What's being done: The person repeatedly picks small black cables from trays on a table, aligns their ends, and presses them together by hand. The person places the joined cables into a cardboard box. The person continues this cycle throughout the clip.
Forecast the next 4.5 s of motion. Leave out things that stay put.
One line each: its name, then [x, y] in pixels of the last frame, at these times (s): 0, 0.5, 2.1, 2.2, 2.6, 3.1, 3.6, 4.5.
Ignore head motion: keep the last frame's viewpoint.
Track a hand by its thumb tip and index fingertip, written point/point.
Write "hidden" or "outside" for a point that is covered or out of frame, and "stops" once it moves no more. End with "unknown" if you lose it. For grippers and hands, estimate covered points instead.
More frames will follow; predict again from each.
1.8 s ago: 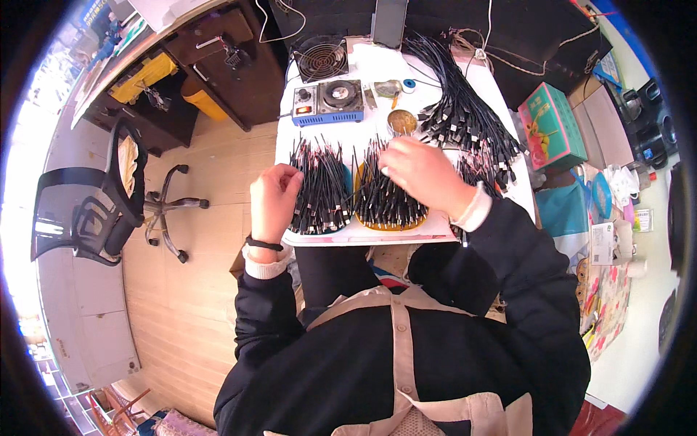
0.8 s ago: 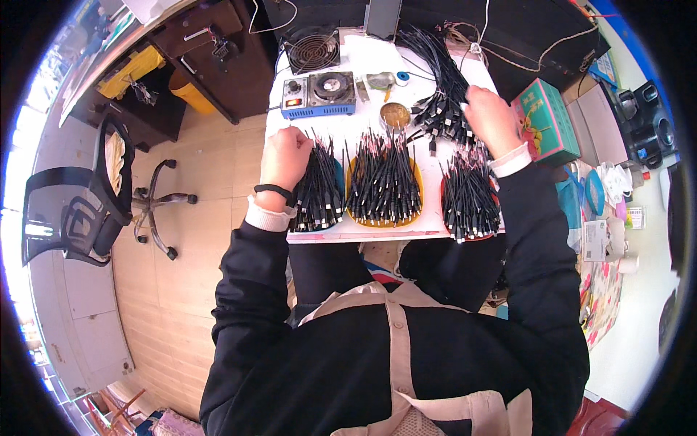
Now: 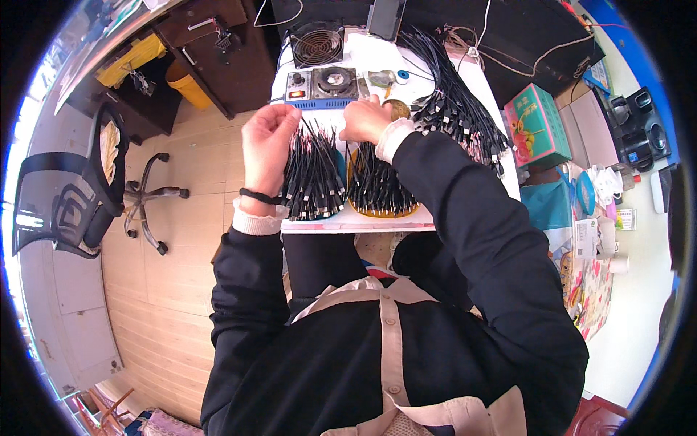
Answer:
short black cable: [308, 126] [288, 219] [300, 251] [300, 254] [325, 259] [362, 267] [405, 275] [428, 317]
short black cable: hidden hidden hidden hidden hidden hidden [429, 267] [431, 317]
left hand: [297, 112]/[297, 113] [261, 166]/[267, 166] [286, 218]/[293, 218] [288, 218]/[295, 218] [319, 170]/[309, 166] [314, 140]/[302, 136] [408, 236]/[418, 238] [450, 290]/[452, 292]
right hand: [348, 133]/[351, 122] [374, 115]/[386, 108] [397, 144]/[411, 144] [395, 148]/[410, 147] [395, 148]/[407, 147] [390, 159]/[399, 159] [424, 283]/[432, 281] [465, 297]/[466, 284]

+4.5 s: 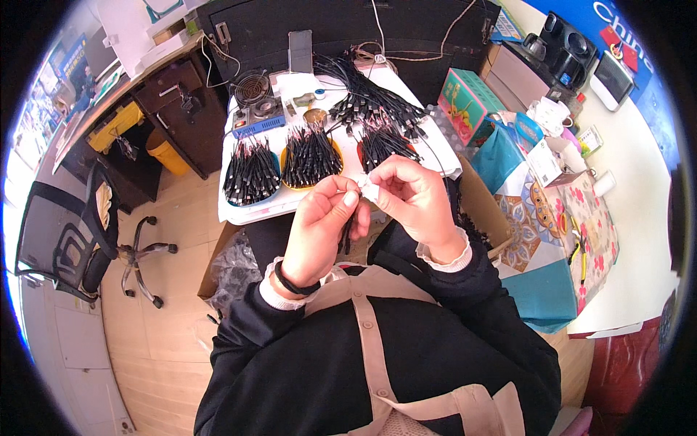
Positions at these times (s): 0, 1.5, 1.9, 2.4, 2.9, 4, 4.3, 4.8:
short black cable: [346, 227] [355, 226] [346, 206] [337, 211] [338, 202] [356, 222] [356, 231] [360, 233]
short black cable: [350, 227] [358, 225] [348, 205] [339, 209] [341, 204] [358, 222] [358, 231] [362, 233]
short black cable: hidden hidden hidden hidden [367, 204] [370, 218] [366, 226] [365, 235]
left hand: [355, 192]/[358, 195] [357, 219]/[361, 215] [347, 196]/[352, 196] [340, 197]/[346, 198] [337, 173]/[344, 171] [360, 193]/[366, 187] [366, 200]/[372, 197] [370, 204]/[378, 204]
right hand: [371, 194]/[369, 183] [369, 203]/[360, 200] [399, 134]/[401, 132] [367, 156]/[378, 150] [367, 179]/[374, 177] [375, 204]/[376, 198] [378, 202]/[380, 198] [385, 203]/[386, 197]

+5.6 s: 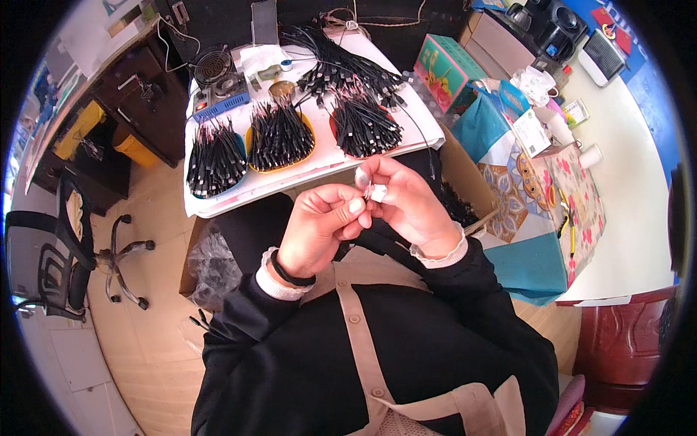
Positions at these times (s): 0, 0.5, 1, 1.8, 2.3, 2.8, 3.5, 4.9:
short black cable: [363, 205] [360, 204] [329, 189] [292, 182] [306, 195] [332, 182] [342, 213] [352, 208]
short black cable: [365, 203] [361, 203] [331, 187] [295, 179] [309, 192] [335, 181] [344, 210] [354, 206]
short black cable: [366, 201] [362, 203] [332, 183] [296, 177] [310, 190] [337, 180] [346, 209] [355, 206]
long black USB cable: [420, 132] [420, 132] [428, 142] [311, 256] [324, 170] [338, 177] [332, 266] [335, 248]
left hand: [356, 199]/[364, 201] [357, 204]/[366, 206] [331, 175]/[343, 178] [286, 174]/[303, 181] [297, 193]/[315, 197] [329, 189]/[335, 171] [342, 194]/[359, 194] [351, 208]/[360, 216]
right hand: [376, 187]/[368, 187] [365, 180]/[352, 179] [411, 104]/[413, 100] [364, 162]/[355, 140] [368, 137]/[363, 121] [370, 170]/[373, 151] [369, 173]/[355, 170] [355, 189]/[366, 195]

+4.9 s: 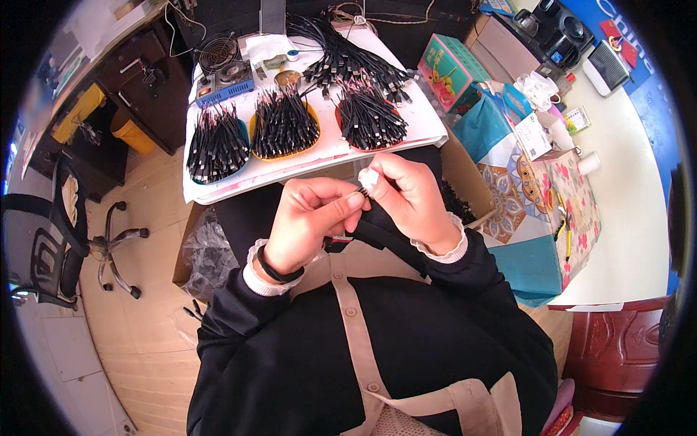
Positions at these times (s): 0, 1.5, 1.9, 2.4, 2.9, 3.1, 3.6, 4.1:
short black cable: [359, 198] [355, 222] [352, 219] [353, 230] [326, 254] [325, 264] [350, 233] [353, 230]
short black cable: [362, 196] [357, 222] [354, 219] [355, 230] [329, 256] [328, 264] [351, 233] [353, 230]
short black cable: [363, 196] [357, 221] [354, 218] [355, 229] [323, 257] [324, 266] [351, 232] [353, 229]
long black USB cable: [340, 239] [359, 218] [356, 216] [357, 228] [340, 223] [343, 229] [353, 232] [354, 230]
left hand: [358, 198]/[367, 207] [347, 232]/[355, 220] [350, 226]/[351, 223] [348, 231]/[355, 237] [330, 223]/[340, 220] [331, 227]/[341, 225] [343, 236]/[351, 233] [345, 234]/[351, 232]
right hand: [364, 179]/[373, 186] [368, 223]/[367, 220] [370, 219]/[370, 207] [368, 225]/[363, 214] [382, 207]/[376, 188] [362, 229]/[358, 216] [370, 228]/[365, 215] [366, 226]/[358, 229]

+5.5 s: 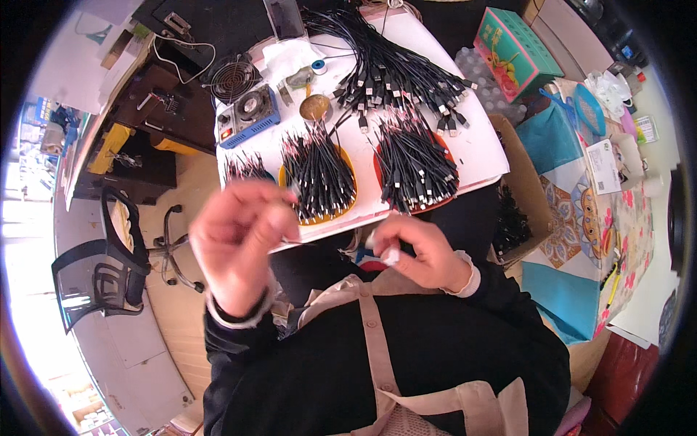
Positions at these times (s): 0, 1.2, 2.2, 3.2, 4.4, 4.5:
long black USB cable: [292, 205] [298, 243] [298, 239] [408, 224] hidden hidden
left hand: [285, 207]/[288, 196] [291, 100]/[291, 99] [239, 110]/[239, 111] [372, 222]/[376, 181] [238, 183]/[236, 186] [225, 183]/[223, 185]
right hand: [384, 259]/[377, 246] [378, 267]/[375, 263] [375, 272]/[373, 265] [396, 263]/[398, 242] [517, 152]/[521, 154] [516, 149]/[519, 149]

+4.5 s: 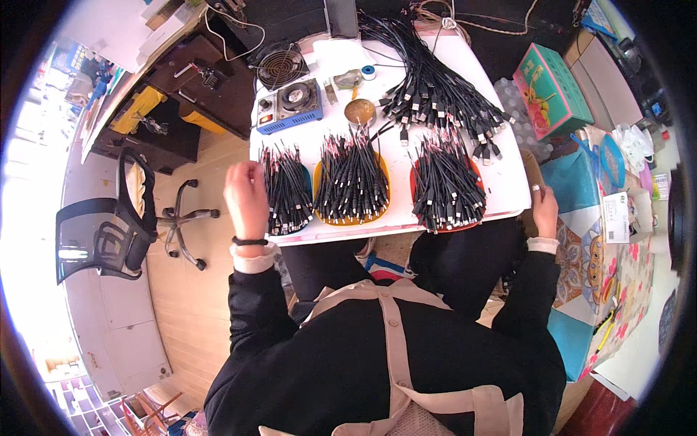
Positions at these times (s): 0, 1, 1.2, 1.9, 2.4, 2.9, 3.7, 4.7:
short black cable: hidden [322, 241] [323, 245] [348, 278] [364, 303] [352, 337] [365, 312] [380, 272]
short black cable: hidden hidden hidden [355, 283] [367, 299] [355, 336] [369, 309] [382, 274]
left hand: [258, 167]/[256, 169] [313, 216]/[324, 215] [318, 226]/[329, 224] [339, 255]/[350, 251] [361, 282]/[370, 286] [362, 299]/[370, 302] [367, 298]/[373, 295] [377, 268]/[384, 266]
right hand: [538, 186]/[541, 187] [391, 164]/[401, 170] [387, 167]/[399, 173] [361, 289]/[374, 287] [376, 283]/[378, 276] [377, 301]/[378, 295] [381, 293]/[379, 287] [467, 155]/[472, 151]

